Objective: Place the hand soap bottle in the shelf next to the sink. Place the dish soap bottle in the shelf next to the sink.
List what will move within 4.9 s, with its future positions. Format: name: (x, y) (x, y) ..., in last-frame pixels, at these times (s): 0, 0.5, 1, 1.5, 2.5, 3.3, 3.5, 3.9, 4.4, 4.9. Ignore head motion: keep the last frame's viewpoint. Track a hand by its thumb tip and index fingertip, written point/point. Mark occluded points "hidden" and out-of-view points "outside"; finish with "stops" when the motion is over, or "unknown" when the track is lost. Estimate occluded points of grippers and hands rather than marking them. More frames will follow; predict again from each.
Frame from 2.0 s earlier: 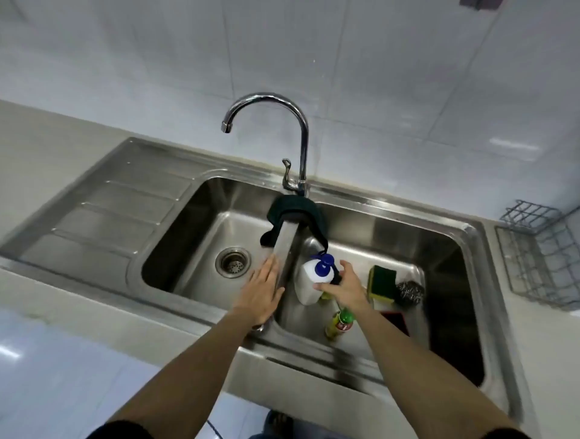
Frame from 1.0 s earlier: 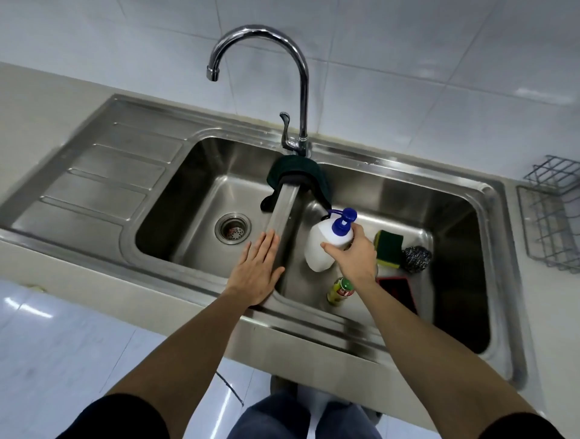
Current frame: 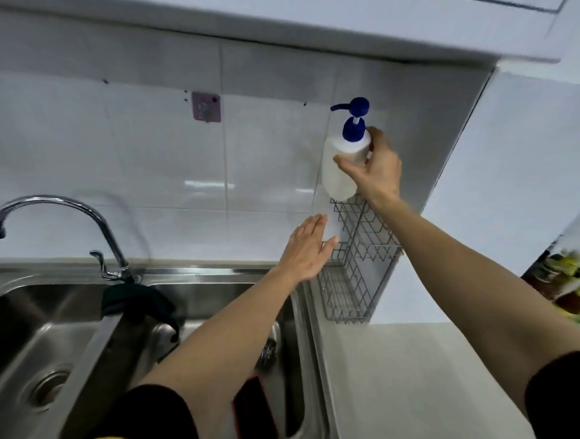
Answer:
white pump soap bottle: (345, 160) (357, 173) (360, 177) (357, 175) (357, 168) stops
green-capped dish soap bottle: (181, 421) (181, 421) (181, 421) (181, 421) (181, 421) (181, 421) (183, 418) (179, 414) (225, 332) (343, 186)
left hand: (336, 238)/(323, 214) (368, 242)/(351, 218) (368, 243)/(351, 218) (366, 243)/(351, 217) (272, 272)/(265, 252) (86, 420)/(75, 384) (85, 419)/(72, 384) (85, 418)/(73, 383) (156, 345)/(151, 319) (306, 252)/(299, 230)
right hand: (335, 156)/(362, 132) (348, 155)/(373, 151) (348, 194)/(367, 181) (347, 204)/(363, 191) (302, 222)/(312, 199) (182, 438)/(187, 401) outside/(181, 409) (170, 434)/(181, 401) (214, 353)/(225, 330) (331, 199)/(349, 183)

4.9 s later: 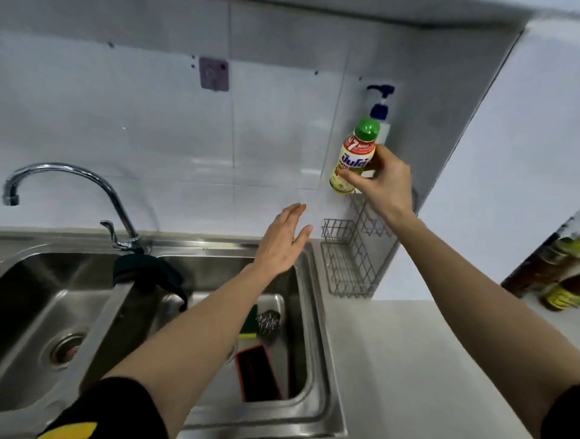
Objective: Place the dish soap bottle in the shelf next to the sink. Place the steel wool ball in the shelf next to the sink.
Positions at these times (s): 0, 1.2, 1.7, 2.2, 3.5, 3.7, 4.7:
green-capped dish soap bottle: (355, 157) (368, 171) stops
steel wool ball: (268, 324) (268, 324) (268, 324) (268, 324) (265, 320) (263, 321) (390, 177)
left hand: (315, 224)/(308, 203) (376, 218)/(362, 195) (375, 219)/(362, 195) (289, 235)/(285, 215) (131, 344)/(117, 320) (131, 344)/(118, 320) (343, 230)/(335, 204)
right hand: (343, 170)/(362, 154) (362, 194)/(369, 180) (364, 196)/(371, 183) (348, 197)/(354, 179) (263, 329)/(272, 311) (255, 331)/(264, 313) (385, 191)/(402, 165)

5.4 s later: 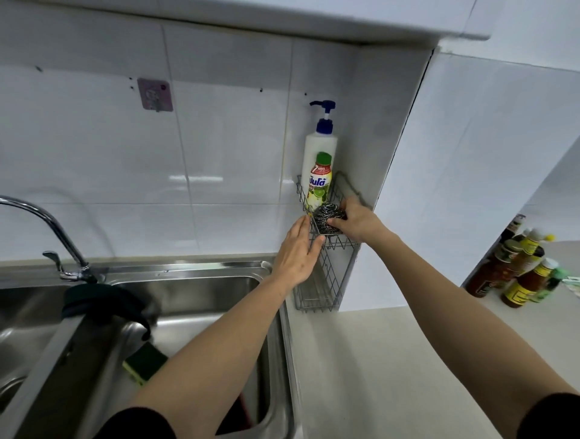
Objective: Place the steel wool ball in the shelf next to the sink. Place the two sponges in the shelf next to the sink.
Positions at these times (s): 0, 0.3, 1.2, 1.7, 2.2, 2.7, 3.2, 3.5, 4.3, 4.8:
stacked green and yellow sponges: (145, 364) (145, 364) (145, 364) (145, 364) (145, 364) (145, 364) (145, 364) (135, 364) (126, 372) (189, 310)
left hand: (324, 235)/(307, 214) (325, 233)/(311, 213) (324, 233)/(311, 212) (247, 242)/(238, 217) (101, 329)/(93, 304) (61, 387)/(51, 355) (61, 386)/(50, 354) (62, 383)/(49, 353) (61, 383)/(50, 354) (115, 349)/(110, 324)
right hand: (328, 220)/(343, 207) (332, 228)/(346, 217) (331, 227)/(339, 209) (298, 210)/(295, 191) (196, 323)/(193, 312) (191, 388)/(195, 382) (162, 353)/(170, 350) (145, 355)/(162, 356) (129, 375)/(151, 361) (200, 310)/(218, 301)

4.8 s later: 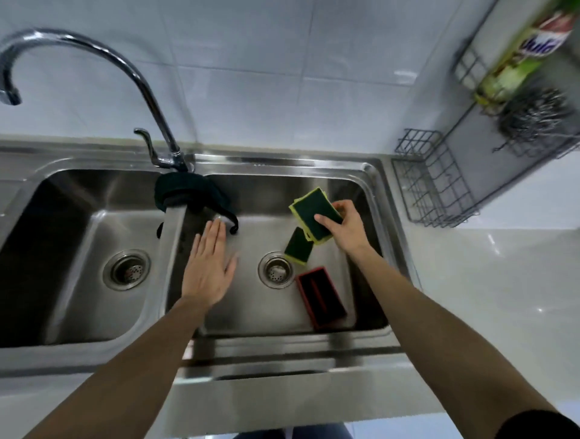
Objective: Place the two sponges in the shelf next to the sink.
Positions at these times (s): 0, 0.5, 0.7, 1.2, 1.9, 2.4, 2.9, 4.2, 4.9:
stacked green and yellow sponges: (315, 215) (449, 157) (442, 155) (423, 153) (427, 150) (421, 154) (420, 154) (417, 164) (417, 164)
green and yellow sponge: (299, 245) (299, 245) (299, 245) (299, 245) (299, 245) (299, 245) (299, 245) (296, 250) (295, 231)
left hand: (242, 248)/(224, 220) (409, 195)/(395, 170) (429, 190)/(413, 169) (430, 189)/(418, 167) (430, 190)/(418, 168) (430, 190)/(417, 169) (433, 190)/(420, 169) (199, 239)/(181, 211) (206, 235)/(188, 208)
right hand: (322, 215)/(336, 207) (450, 159)/(461, 158) (447, 153)/(454, 160) (428, 153)/(438, 150) (439, 143)/(444, 141) (431, 150)/(426, 145) (425, 153)/(426, 144) (307, 247)/(287, 232) (303, 230)/(301, 217)

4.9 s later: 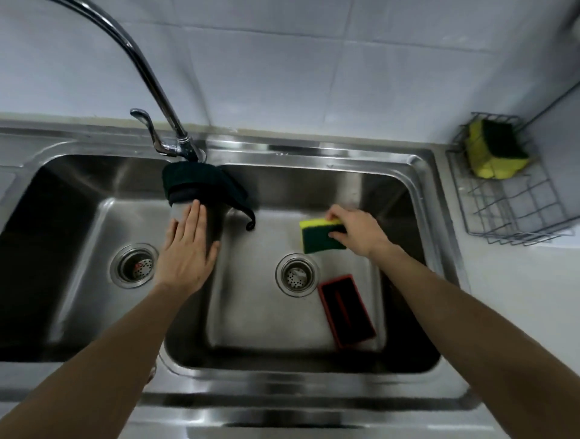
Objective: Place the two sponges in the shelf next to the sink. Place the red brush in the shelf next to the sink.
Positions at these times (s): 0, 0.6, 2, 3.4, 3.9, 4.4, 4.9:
green and yellow sponge: (323, 235) (526, 135) (503, 137) stops
red and black brush: (346, 311) (346, 311) hidden (344, 312) (383, 274) (579, 216) (536, 206)
left hand: (217, 238)/(198, 205) (469, 208)/(461, 170) (512, 221)/(502, 186) (208, 300)/(197, 263) (266, 284)/(260, 245) (491, 223)/(476, 185) (516, 221)/(502, 186)
right hand: (332, 235)/(331, 219) (538, 145)/(551, 139) (511, 150)/(508, 133) (352, 311)/(348, 309) (396, 266)/(395, 263) outside (552, 172)/(540, 169)

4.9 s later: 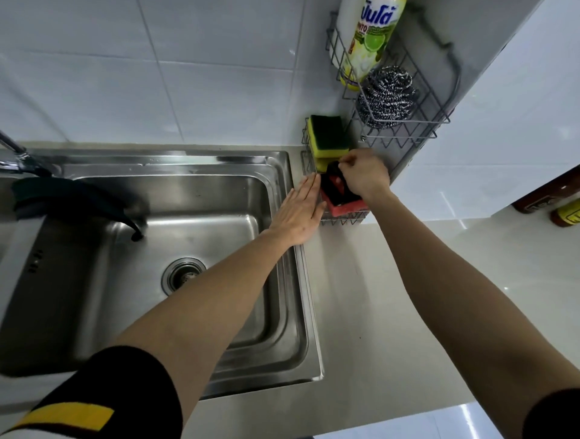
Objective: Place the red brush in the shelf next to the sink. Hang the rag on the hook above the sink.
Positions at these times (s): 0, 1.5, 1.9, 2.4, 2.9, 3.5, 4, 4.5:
red and black brush: (342, 190) (321, 192) stops
dark green rag: (63, 199) (63, 199) (63, 199) (56, 198) (61, 201) (49, 200) (54, 152) (58, 99)
left hand: (325, 203)/(317, 176) (245, 201)/(231, 170) (64, 243)/(42, 214) (24, 269)/outside (22, 269)/outside (5, 224)/outside outside/(5, 136) outside
right hand: (344, 161)/(341, 160) (319, 177)/(316, 166) (174, 206)/(171, 194) (62, 216)/(66, 186) (58, 210)/(57, 183) (28, 205)/(21, 188) (27, 149)/(18, 128) (113, 115)/(117, 111)

